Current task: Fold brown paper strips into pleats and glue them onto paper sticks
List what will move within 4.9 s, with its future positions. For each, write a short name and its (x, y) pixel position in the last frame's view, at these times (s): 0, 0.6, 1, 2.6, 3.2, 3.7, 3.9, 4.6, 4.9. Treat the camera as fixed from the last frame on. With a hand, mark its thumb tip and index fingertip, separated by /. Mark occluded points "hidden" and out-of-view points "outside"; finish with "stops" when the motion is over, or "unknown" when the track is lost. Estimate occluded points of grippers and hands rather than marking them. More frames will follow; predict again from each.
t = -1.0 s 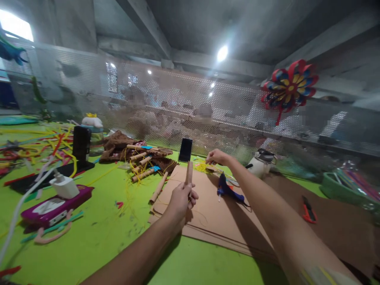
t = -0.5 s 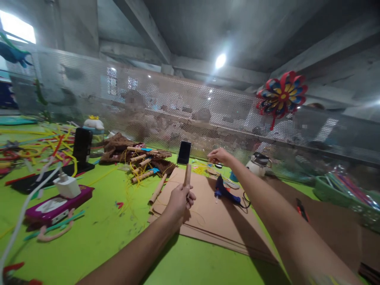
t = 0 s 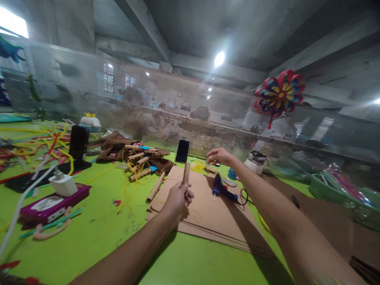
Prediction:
pleated brown paper with paper stick: (186, 176) (187, 176) (188, 178) (201, 193) (201, 195) (205, 185) (209, 185) (217, 199) (217, 200)
thin yellow string: hidden hidden hidden (195, 211) (185, 231) (188, 231) (186, 226) (185, 237) (186, 236)
left hand: (188, 185)/(190, 186) (188, 185)/(190, 186) (191, 187)/(192, 188) (205, 202)/(204, 202) (203, 204)/(202, 208) (204, 197)/(201, 201) (207, 197)/(206, 201) (214, 211)/(213, 212) (217, 207)/(217, 213)
right hand: (208, 160)/(208, 157) (209, 164)/(207, 163) (218, 160)/(214, 160) (196, 236)/(191, 229) (178, 272)/(177, 271) (206, 213)/(206, 217) (218, 193)/(213, 186) (230, 192)/(230, 196) (228, 189)/(230, 192)

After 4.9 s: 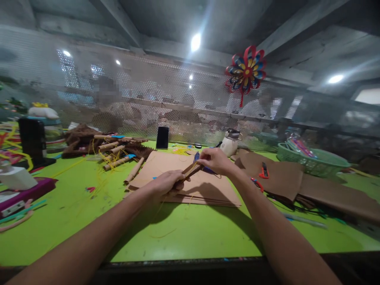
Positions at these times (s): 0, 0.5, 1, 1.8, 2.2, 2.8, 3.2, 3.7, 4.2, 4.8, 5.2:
pleated brown paper with paper stick: (189, 171) (190, 170) (188, 164) (175, 155) (169, 156) (168, 157) (167, 158) (169, 157) stops
blue hot glue gun: (202, 163) (202, 163) (202, 163) (202, 163) (202, 163) (202, 163) (202, 163) (202, 163) (197, 163) (211, 148) (200, 151)
thin yellow string: (160, 206) (161, 206) (165, 201) (174, 180) (174, 182) (167, 182) (168, 177) (164, 187) (164, 191) (162, 190) (163, 188)
left hand: (187, 176)/(189, 181) (188, 173)/(186, 182) (188, 169)/(189, 177) (177, 161)/(180, 162) (172, 160)/(175, 161) (170, 162)/(174, 162) (170, 163)/(173, 163) (174, 162)/(175, 165) (176, 165)/(177, 168) stops
right hand: (198, 161)/(201, 163) (199, 162)/(202, 163) (201, 155)/(202, 158) (179, 175)/(174, 179) (183, 183)/(185, 186) (169, 182)/(170, 188) (172, 195)/(169, 193) (171, 199)/(178, 200) (204, 171)/(200, 163) (209, 153)/(206, 152) (202, 156)/(195, 162)

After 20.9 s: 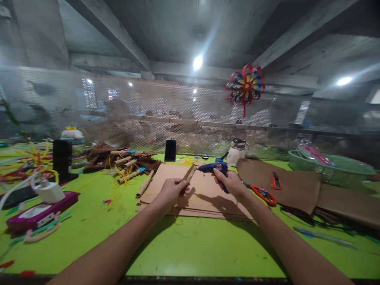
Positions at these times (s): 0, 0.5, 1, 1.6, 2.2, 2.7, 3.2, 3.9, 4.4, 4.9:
pleated brown paper with paper stick: (188, 176) (188, 175) (188, 174) (187, 174) (190, 175) (188, 175) (186, 175) (198, 186) (196, 192) (194, 206)
blue hot glue gun: (214, 168) (217, 166) (214, 169) (210, 173) (219, 166) (218, 169) (206, 170) stops
thin yellow string: (176, 210) (175, 209) (176, 209) (175, 210) (177, 210) (176, 211) (177, 210) (179, 210) (178, 213) (176, 220)
left hand: (191, 181)/(191, 187) (191, 181)/(191, 187) (191, 180)/(192, 185) (190, 180)/(192, 184) (193, 180)/(193, 186) (191, 179)/(192, 185) (190, 180)/(190, 185) (198, 191)/(201, 196) (194, 195)/(200, 197) (200, 196)/(204, 211)
right hand: (215, 170)/(217, 183) (218, 168)/(217, 179) (217, 170)/(214, 178) (214, 175)/(211, 184) (220, 168)/(217, 175) (214, 175)/(216, 176) (214, 177)/(212, 173) (210, 187)/(205, 179) (211, 189)/(208, 186) (209, 198)/(206, 196)

